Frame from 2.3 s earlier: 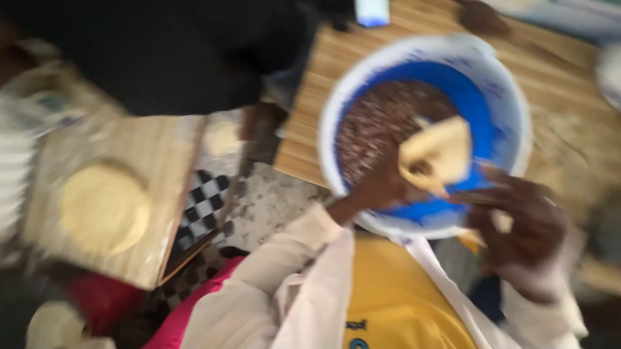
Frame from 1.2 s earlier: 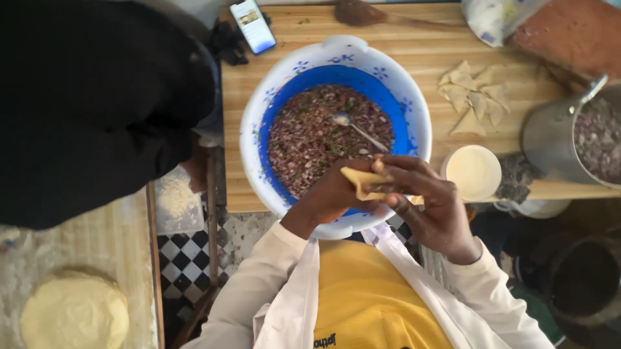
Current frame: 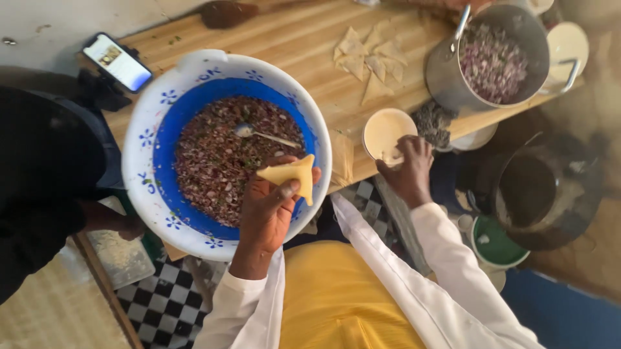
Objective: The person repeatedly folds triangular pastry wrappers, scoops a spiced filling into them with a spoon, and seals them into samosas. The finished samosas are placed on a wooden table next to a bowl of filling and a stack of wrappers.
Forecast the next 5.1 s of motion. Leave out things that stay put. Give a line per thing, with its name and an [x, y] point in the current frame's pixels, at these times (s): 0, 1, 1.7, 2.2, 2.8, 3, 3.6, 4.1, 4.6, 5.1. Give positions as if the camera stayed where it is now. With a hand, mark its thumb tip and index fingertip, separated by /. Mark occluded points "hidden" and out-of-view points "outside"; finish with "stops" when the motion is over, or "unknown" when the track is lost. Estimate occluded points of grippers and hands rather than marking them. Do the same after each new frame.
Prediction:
folded samosa pastry: [293, 175] [267, 182] [412, 127] [392, 98] [368, 60] [360, 48] stops
folded samosa pastry: hidden hidden hidden hidden [335, 57] [271, 133] [206, 172] [218, 242] [188, 227] [211, 200]
metal spoon: [262, 136] [262, 136] [262, 136] [262, 136] [262, 136] [262, 136] [262, 136] [249, 129] [211, 147] [101, 200]
left hand: [296, 185]/[292, 160] [249, 197]/[249, 170] [416, 137]/[407, 118] [427, 63]/[428, 34] [297, 154]/[302, 126] [270, 159]/[278, 125] [224, 171]/[157, 138] [227, 242]/[215, 193] [157, 208]/[179, 175] [258, 204]/[216, 154]
right hand: [380, 163]/[394, 145] [228, 242]/[218, 211] [426, 150]/[444, 128] [362, 168]/[359, 147] [333, 104]/[330, 95] [305, 124]/[298, 115] [218, 163]/[197, 150] [237, 128]/[237, 123] [163, 221]/[140, 191] [185, 178]/[151, 162]

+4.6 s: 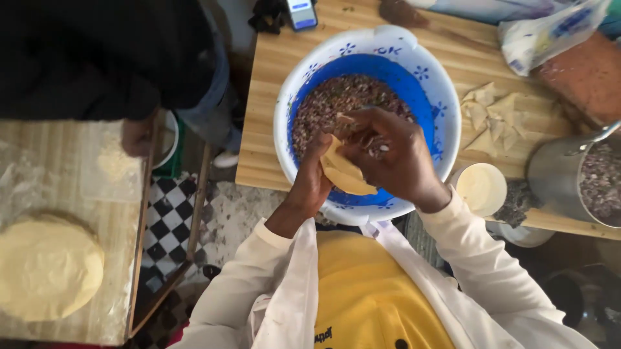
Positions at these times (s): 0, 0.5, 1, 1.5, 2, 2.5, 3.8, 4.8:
folded samosa pastry: [344, 169] [392, 158] [379, 146] [347, 148] [308, 147] [314, 143] [348, 159] [393, 170]
metal spoon: [379, 116] [386, 111] [386, 111] [386, 111] [378, 122] [366, 153] hidden [374, 127]
left hand: [326, 139]/[344, 123] [402, 184]/[402, 125] [386, 169]/[385, 122] [359, 189]/[350, 128] [325, 182]/[317, 125] [320, 181]/[310, 119] [351, 193]/[345, 124] [395, 204]/[406, 147]
right hand: [343, 153]/[346, 119] [417, 131]/[409, 104] [369, 152]/[395, 88] [393, 97]/[392, 89] [399, 131]/[391, 125] [385, 167]/[381, 162] [382, 182]/[376, 180] [425, 145]/[438, 123]

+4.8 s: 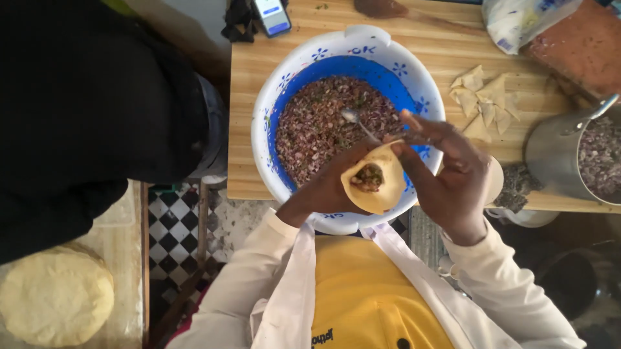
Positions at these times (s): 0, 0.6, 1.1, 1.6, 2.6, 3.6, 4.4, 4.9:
folded samosa pastry: [375, 178] [381, 162] [396, 168] [420, 185] [452, 163] [413, 185] [539, 142] [507, 107]
left hand: [382, 211]/[387, 153] [393, 201]/[396, 161] [395, 190]/[404, 179] [425, 174]/[446, 159] [453, 174]/[449, 152] [417, 182]/[422, 158] [545, 139]/[545, 126] [548, 137]/[564, 106]
right hand: [400, 152]/[409, 131] [411, 207]/[406, 152] [416, 182]/[444, 141] [428, 199]/[440, 170] [467, 211]/[481, 201] [408, 214]/[423, 181] [539, 209]/[580, 190] [447, 194]/[453, 175]

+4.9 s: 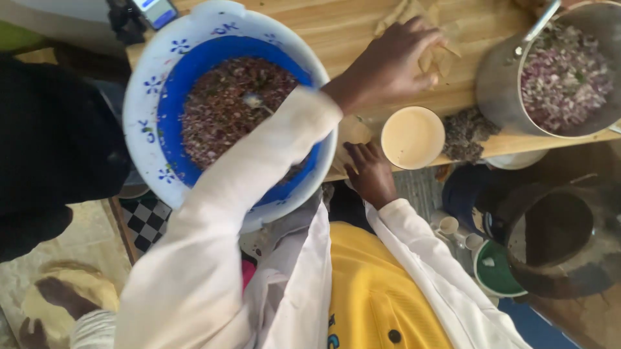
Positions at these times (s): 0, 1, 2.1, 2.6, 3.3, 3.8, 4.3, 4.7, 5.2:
triangular pastry wrapper: hidden [238, 157] [140, 181] [116, 196] [155, 172] [180, 188] [213, 206] [226, 186] [220, 175]
metal spoon: [260, 105] [260, 105] [260, 105] [270, 123] [280, 154] [276, 142] [252, 117] stops
left hand: [431, 82]/[439, 41] [245, 172]/[238, 138] [179, 211]/[140, 159] [149, 224]/[101, 159] [185, 207]/[137, 138] [206, 222]/[170, 154] [245, 242]/[243, 184] [254, 219]/[251, 161] [254, 213]/[257, 172]
right hand: [348, 166]/[346, 145] [253, 158]/[252, 132] [177, 102]/[176, 85] [277, 131]/[277, 124] [266, 173]/[258, 165] [242, 187]/[234, 175] [225, 182]/[222, 162] [248, 226]/[210, 182] [254, 229]/[216, 173]

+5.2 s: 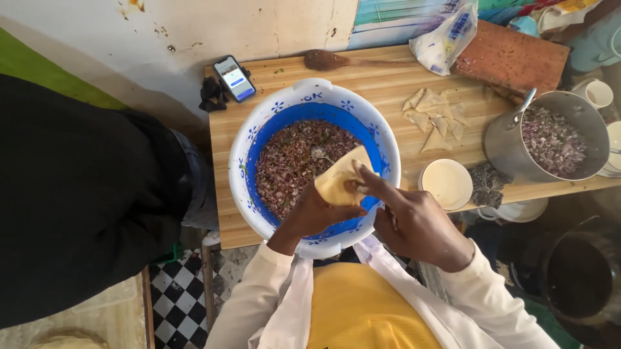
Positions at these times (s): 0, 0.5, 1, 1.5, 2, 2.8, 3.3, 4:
triangular pastry wrapper: [343, 178] [357, 176] [380, 187] [373, 181] [367, 162] [341, 204] [307, 170] [420, 180]
left hand: [360, 214]/[359, 182] [369, 203]/[376, 167] [383, 181]/[398, 157] [372, 181]/[371, 170] [368, 168]/[364, 151] [348, 201]/[352, 177] [300, 170]/[305, 154] [403, 190]/[395, 183]
right hand: [381, 213]/[362, 164] [380, 179]/[393, 143] [391, 202]/[395, 170] [440, 186]/[444, 170] [425, 198]/[434, 187] [352, 234]/[344, 194] [322, 201]/[332, 194] [431, 187]/[437, 163]

